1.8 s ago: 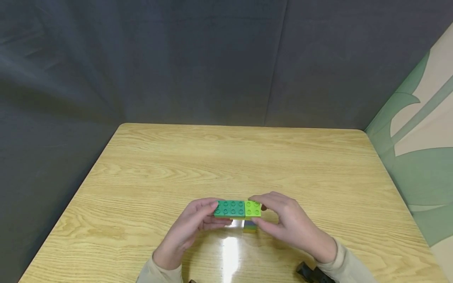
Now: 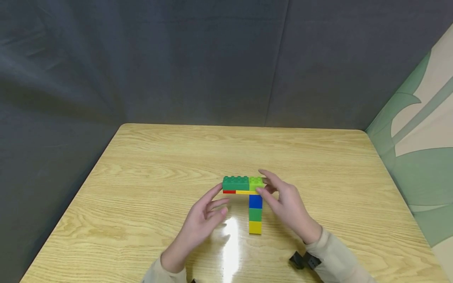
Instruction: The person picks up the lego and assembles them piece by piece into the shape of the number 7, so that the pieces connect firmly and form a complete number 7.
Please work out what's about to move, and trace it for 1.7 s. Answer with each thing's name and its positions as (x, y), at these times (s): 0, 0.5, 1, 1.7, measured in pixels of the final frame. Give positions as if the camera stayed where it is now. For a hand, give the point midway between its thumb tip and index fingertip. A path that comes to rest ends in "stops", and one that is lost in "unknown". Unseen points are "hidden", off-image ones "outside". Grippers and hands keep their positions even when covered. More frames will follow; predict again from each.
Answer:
left hand: (230, 196) (234, 191) (237, 187) (239, 185)

